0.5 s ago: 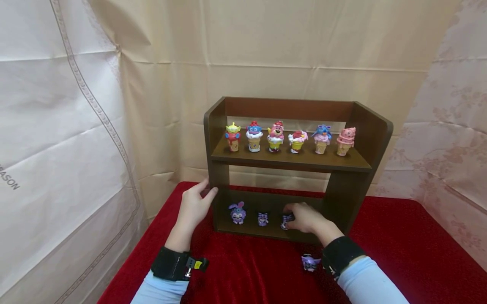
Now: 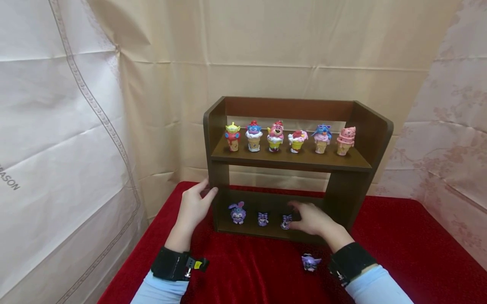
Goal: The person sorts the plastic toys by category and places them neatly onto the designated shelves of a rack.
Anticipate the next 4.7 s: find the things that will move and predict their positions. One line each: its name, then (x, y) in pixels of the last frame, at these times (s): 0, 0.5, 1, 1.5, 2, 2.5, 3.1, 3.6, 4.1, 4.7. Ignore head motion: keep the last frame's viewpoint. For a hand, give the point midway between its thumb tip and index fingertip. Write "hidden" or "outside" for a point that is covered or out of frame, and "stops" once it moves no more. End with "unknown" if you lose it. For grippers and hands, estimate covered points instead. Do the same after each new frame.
purple winged figurine: (310, 263) (310, 263) (310, 263) (309, 262) (309, 262) (308, 262) (310, 255) (312, 241) (313, 227) (312, 225)
right hand: (289, 214) (299, 223) (303, 247) (307, 259) (308, 266) (307, 267) (308, 259) (308, 243) (311, 230) (312, 227)

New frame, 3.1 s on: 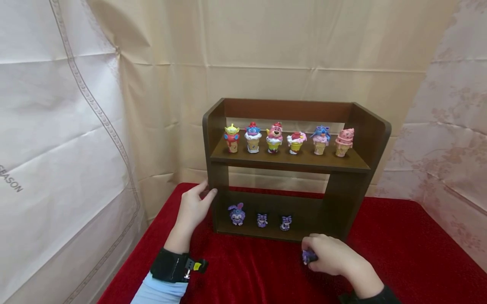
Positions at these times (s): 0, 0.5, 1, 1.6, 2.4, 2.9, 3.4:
purple winged figurine: (309, 256) (311, 242) (312, 228) (312, 226) stops
right hand: (307, 260) (307, 244) (310, 231) (311, 228) (309, 229) (309, 227) (310, 219)

